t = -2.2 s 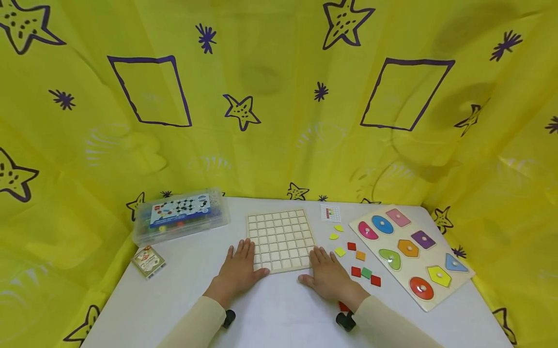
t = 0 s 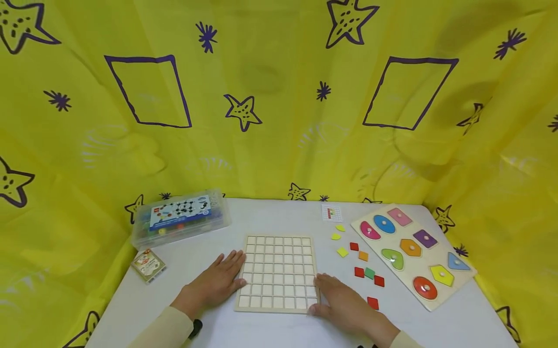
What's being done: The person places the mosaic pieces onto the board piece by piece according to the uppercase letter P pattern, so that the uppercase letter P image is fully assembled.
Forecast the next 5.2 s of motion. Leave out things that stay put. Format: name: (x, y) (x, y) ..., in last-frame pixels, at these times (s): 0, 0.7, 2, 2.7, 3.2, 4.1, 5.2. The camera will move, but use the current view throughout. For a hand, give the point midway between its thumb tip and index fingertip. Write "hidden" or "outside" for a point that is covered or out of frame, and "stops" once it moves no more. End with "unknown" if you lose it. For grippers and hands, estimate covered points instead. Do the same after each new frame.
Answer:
yellow square tile: (336, 237) (336, 237) (329, 240) (318, 233) (301, 239) (288, 248) (288, 249)
right hand: (316, 294) (340, 236) (332, 240) (322, 234) (305, 240) (290, 249) (292, 248)

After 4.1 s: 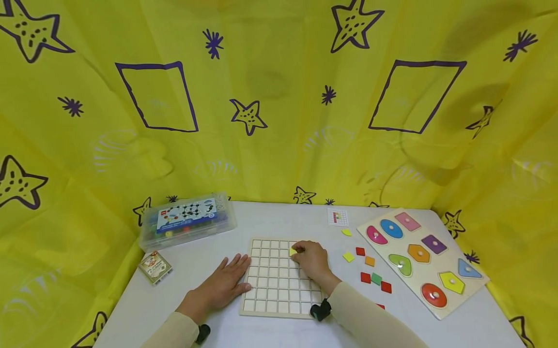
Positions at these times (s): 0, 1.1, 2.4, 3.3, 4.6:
right hand: (295, 253) (297, 252) (344, 227) (378, 249) (377, 264)

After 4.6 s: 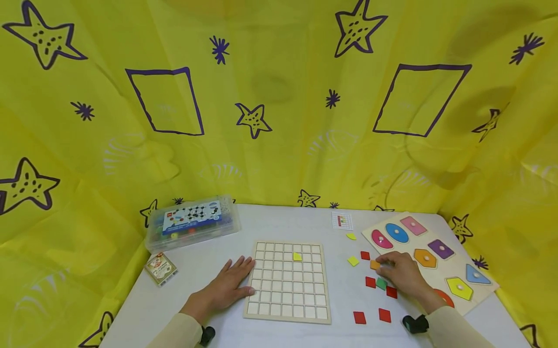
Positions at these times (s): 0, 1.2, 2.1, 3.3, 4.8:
orange square tile: (375, 265) (348, 246) (301, 248) (289, 253) (288, 256)
right hand: (382, 268) (355, 247) (306, 249) (293, 255) (305, 243)

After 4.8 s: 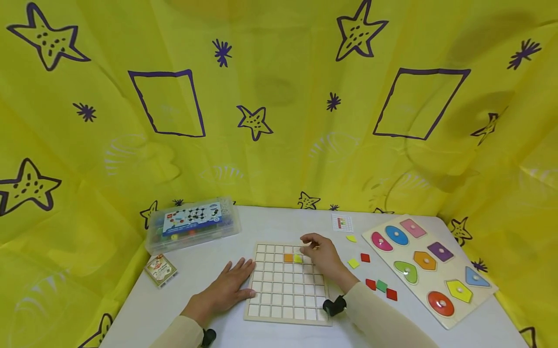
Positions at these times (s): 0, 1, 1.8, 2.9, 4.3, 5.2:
red square tile: (364, 257) (364, 257) (365, 257) (354, 240) (292, 244) (279, 255)
right hand: (305, 245) (372, 251) (372, 259) (360, 241) (298, 246) (284, 256)

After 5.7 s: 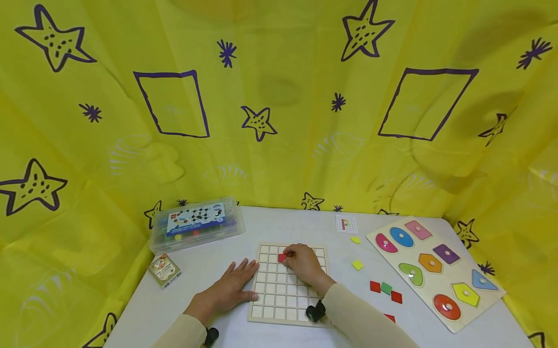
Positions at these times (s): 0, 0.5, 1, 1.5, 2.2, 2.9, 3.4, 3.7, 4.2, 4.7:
red square tile: (397, 297) (397, 297) (397, 297) (397, 297) (397, 297) (397, 296) (398, 293) (399, 285) (389, 269) (372, 254)
right hand: (287, 260) (288, 256) (298, 251) (339, 255) (400, 281) (401, 297) (401, 295) (403, 286) (395, 270) (379, 256)

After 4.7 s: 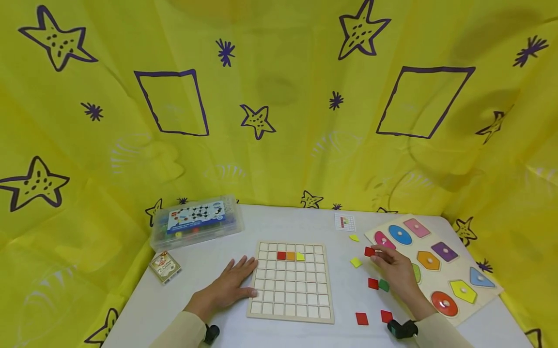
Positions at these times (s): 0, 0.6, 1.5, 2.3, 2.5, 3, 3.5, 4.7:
red square tile: (370, 251) (340, 244) (296, 249) (287, 257) (287, 258) (285, 261) (281, 265) (280, 265)
right hand: (377, 253) (346, 245) (301, 251) (292, 258) (292, 259) (289, 262) (286, 267) (311, 258)

